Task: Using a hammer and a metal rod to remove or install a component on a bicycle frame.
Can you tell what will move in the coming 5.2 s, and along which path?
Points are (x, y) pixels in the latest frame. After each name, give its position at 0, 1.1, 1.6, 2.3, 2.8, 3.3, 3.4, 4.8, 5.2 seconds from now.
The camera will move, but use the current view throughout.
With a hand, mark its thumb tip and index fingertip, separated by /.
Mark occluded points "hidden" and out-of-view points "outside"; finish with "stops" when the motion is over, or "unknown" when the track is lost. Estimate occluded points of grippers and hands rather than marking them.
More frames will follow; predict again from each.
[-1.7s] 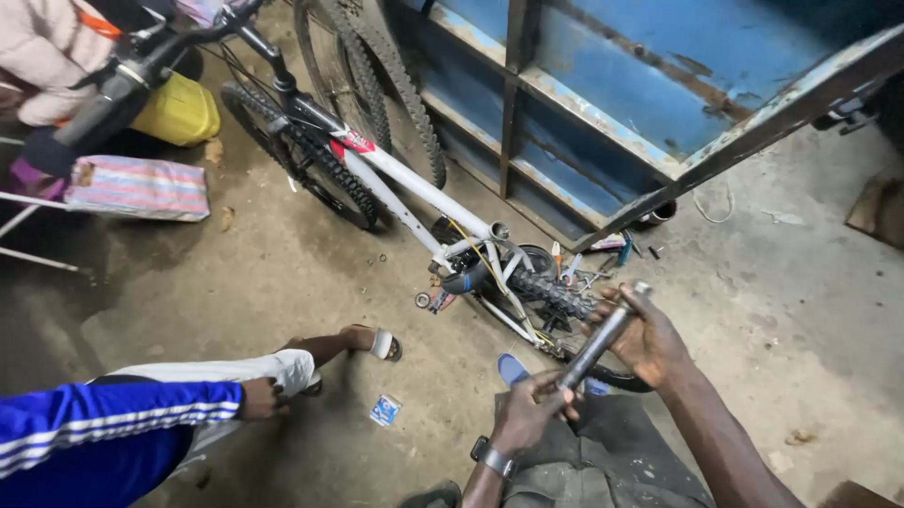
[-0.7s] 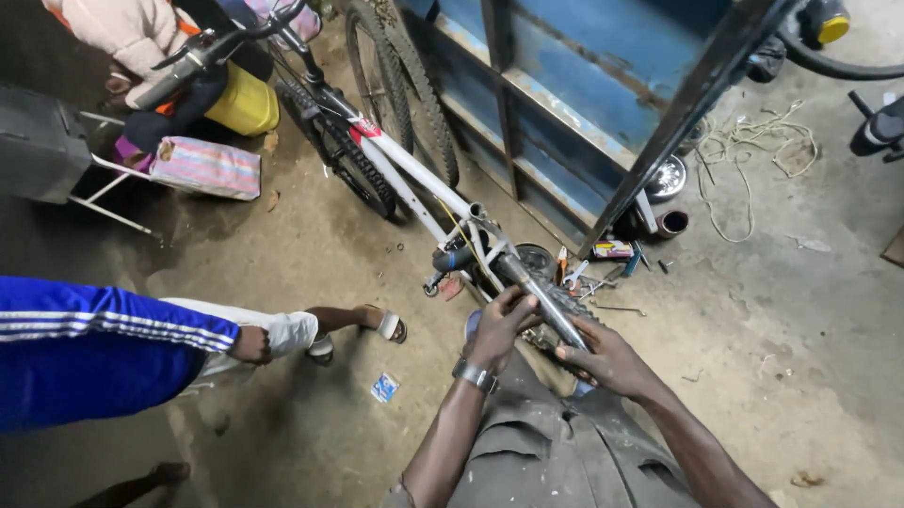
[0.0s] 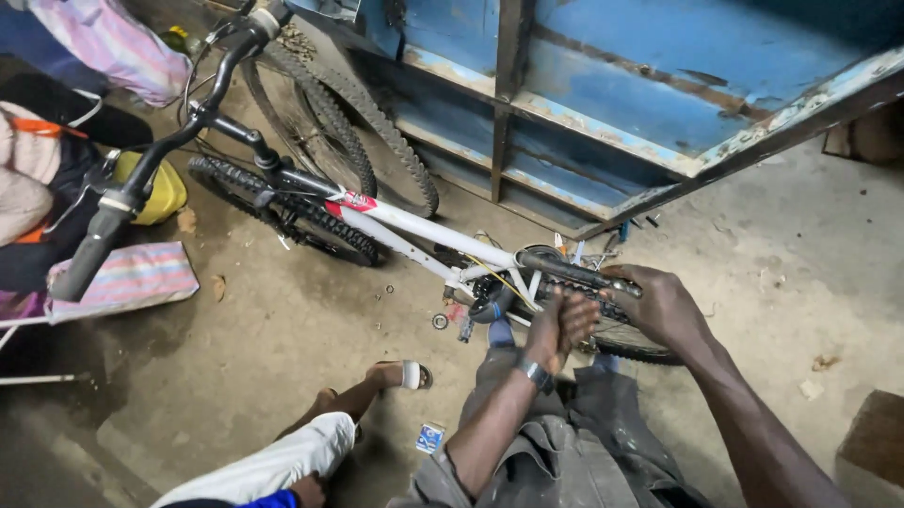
metal seat post tube: (576, 275) (543, 236) (548, 237) (561, 228) (559, 225) (555, 235) (555, 236) (557, 243) (582, 232)
left hand: (555, 288)/(583, 298) (516, 241)/(518, 213) (566, 251)/(564, 228) (566, 246)/(567, 228) (573, 256)/(577, 214) (491, 316)/(485, 308) (486, 320)/(485, 312) (486, 315)/(482, 307) (585, 264)/(577, 219)
right hand: (603, 297)/(601, 274) (551, 220)/(556, 214) (580, 199)/(566, 161) (574, 153)/(590, 106) (569, 176)/(568, 150) (604, 152)/(561, 154) (600, 154)/(562, 156) (599, 165)/(560, 174) (600, 159)/(560, 167)

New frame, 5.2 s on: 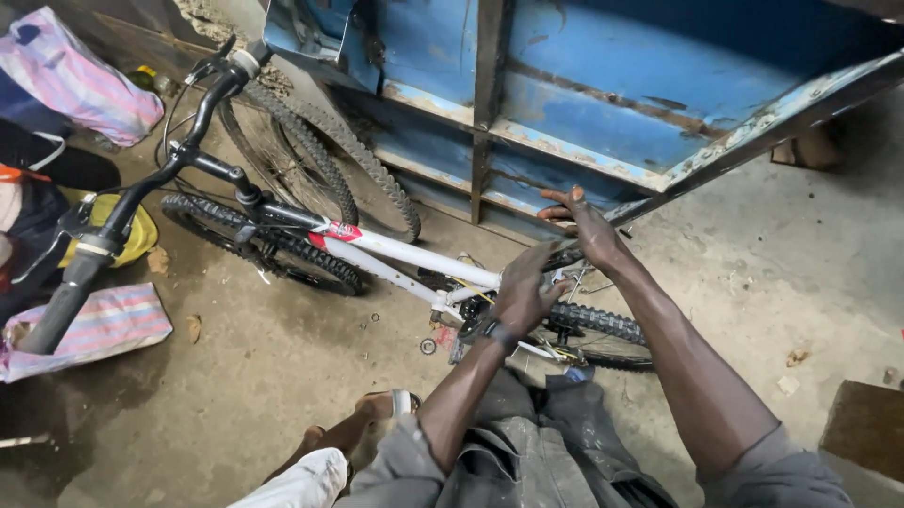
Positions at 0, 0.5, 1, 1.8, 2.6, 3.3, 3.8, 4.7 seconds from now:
metal seat post tube: (568, 254) (578, 289) (586, 313) (582, 317) (556, 341) (600, 322) (614, 323) (591, 328)
left hand: (573, 284)/(561, 242) (575, 257)/(583, 240) (578, 276)/(593, 262) (567, 279)/(582, 259) (556, 284)/(561, 301) (627, 308)/(624, 277) (631, 310)/(640, 275) (584, 296)/(582, 278)
right hand: (581, 186)/(542, 194) (629, 278)/(606, 268) (609, 318)/(598, 296) (598, 334)/(595, 296) (551, 364)/(550, 348) (576, 357)/(589, 333) (593, 349)/(612, 328) (599, 337)/(602, 323)

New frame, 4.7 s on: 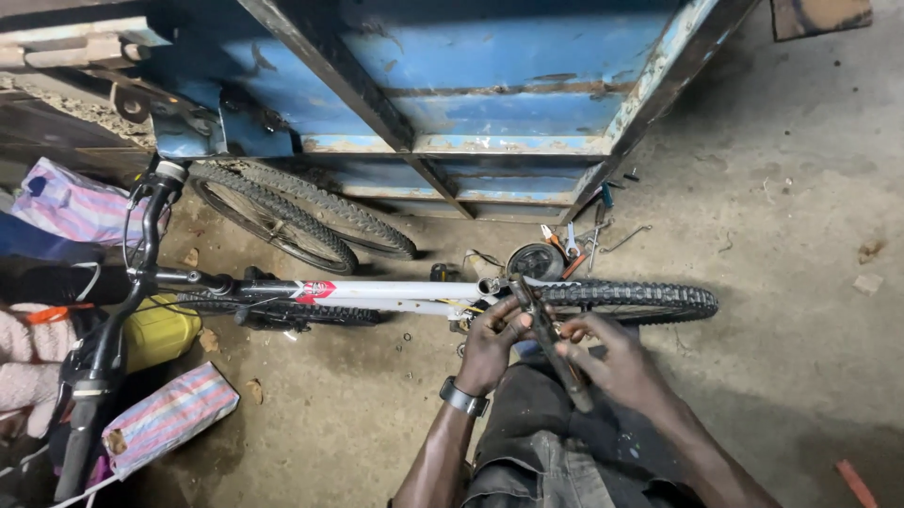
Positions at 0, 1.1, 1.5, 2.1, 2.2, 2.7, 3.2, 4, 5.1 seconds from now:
metal seat post tube: (549, 343) (577, 316) (636, 326) (676, 326) (662, 326) (678, 326) (764, 325) (879, 417) outside
left hand: (530, 313)/(529, 290) (568, 334)/(560, 308) (627, 347)/(622, 323) (683, 335)/(677, 319) (663, 335)/(654, 318) (682, 326)/(670, 319) (779, 325)/(761, 306) (897, 426)/(881, 405) outside
right hand: (562, 349)/(562, 333) (577, 302)/(561, 292) (635, 319)/(627, 304) (697, 335)/(695, 308) (706, 338)/(699, 318) (776, 344)/(751, 334) (894, 339)/(850, 335) outside outside

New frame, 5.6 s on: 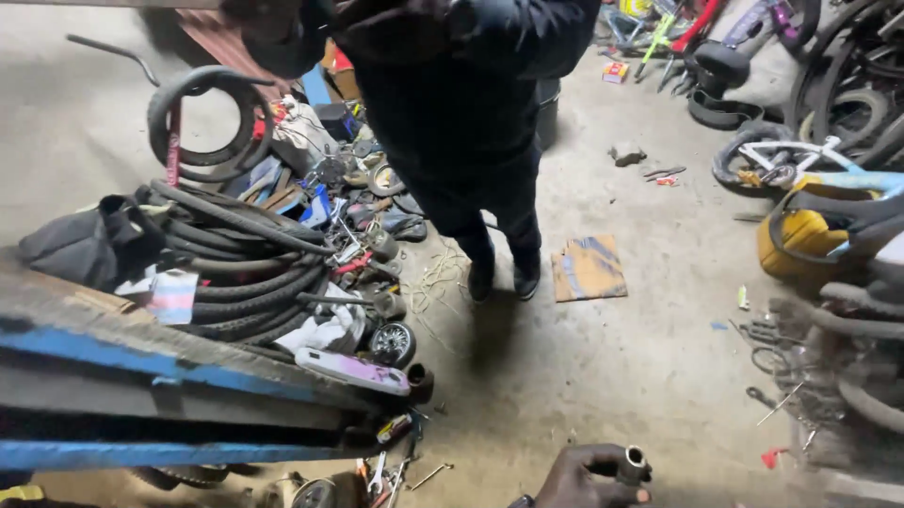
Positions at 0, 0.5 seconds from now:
metal seat post tube: (634, 468) (730, 262)
left hand: (651, 496)/(640, 480) (743, 271)/(743, 258)

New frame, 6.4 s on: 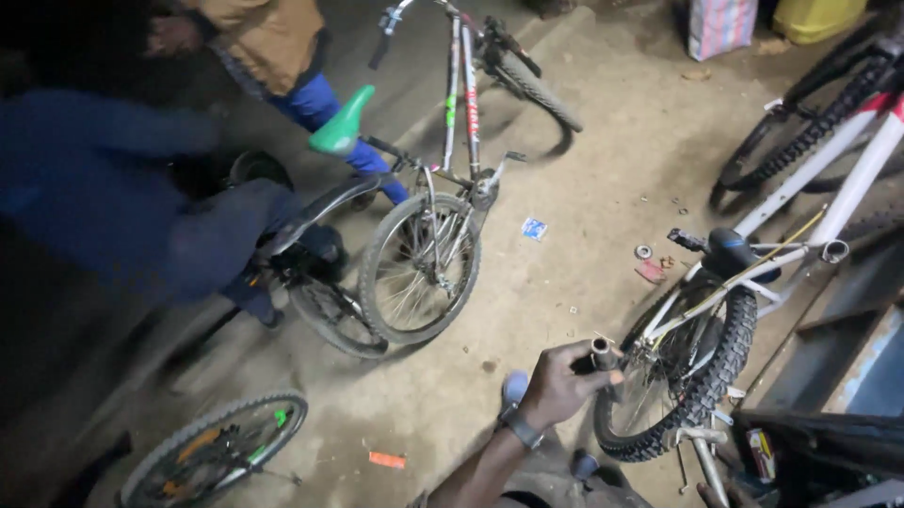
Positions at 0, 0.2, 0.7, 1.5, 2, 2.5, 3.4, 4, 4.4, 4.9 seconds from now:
metal seat post tube: (606, 365) (619, 286) (736, 149) outside outside outside outside outside outside outside
claw hammer with metal handle: hidden (699, 467) (660, 397) (766, 350) (794, 277) outside outside outside outside outside
left hand: (619, 371)/(618, 352) (634, 290)/(630, 274) (745, 160)/(751, 155) outside outside outside outside outside outside outside

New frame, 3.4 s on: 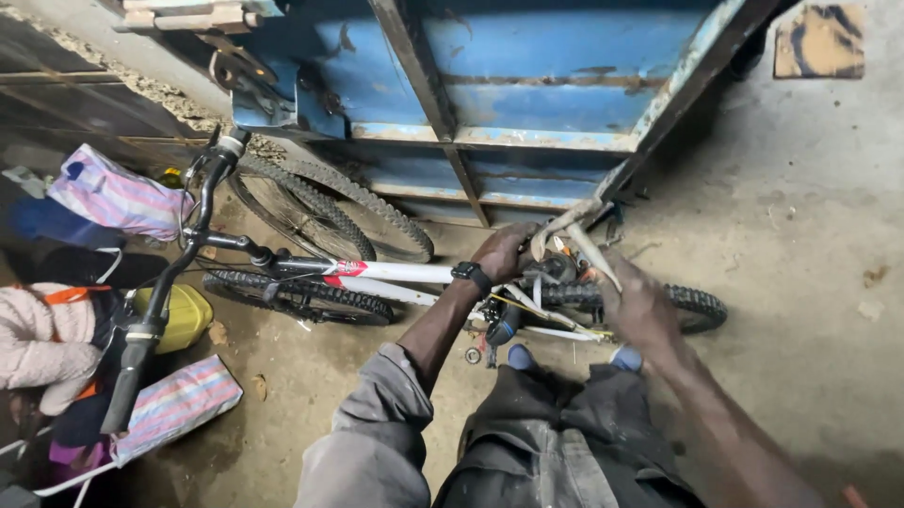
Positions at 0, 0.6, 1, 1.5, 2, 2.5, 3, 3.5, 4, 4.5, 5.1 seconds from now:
metal seat post tube: (525, 248) (529, 257) (535, 249) (532, 244) (533, 250) (529, 253) (495, 232) (596, 320) (654, 359) (759, 450) outside
claw hammer with metal handle: (597, 260) (617, 261) (615, 260) (627, 261) (624, 263) (624, 319) (655, 390) (701, 421) (805, 460) outside outside
left hand: (543, 253)/(540, 236) (546, 260)/(543, 243) (549, 264)/(544, 240) (547, 261)/(537, 250) (544, 264)/(542, 253) (540, 258)/(541, 243) (483, 220)/(487, 215) (564, 298)/(579, 294) (618, 328)/(633, 327) (751, 404)/(754, 394) outside
right hand: (592, 284)/(596, 261) (614, 271)/(622, 251) (612, 287)/(615, 264) (631, 289)/(639, 260) (624, 289)/(633, 256) (624, 329)/(629, 301) (652, 395)/(656, 378) (678, 397)/(678, 397) (776, 442)/(768, 436) outside outside

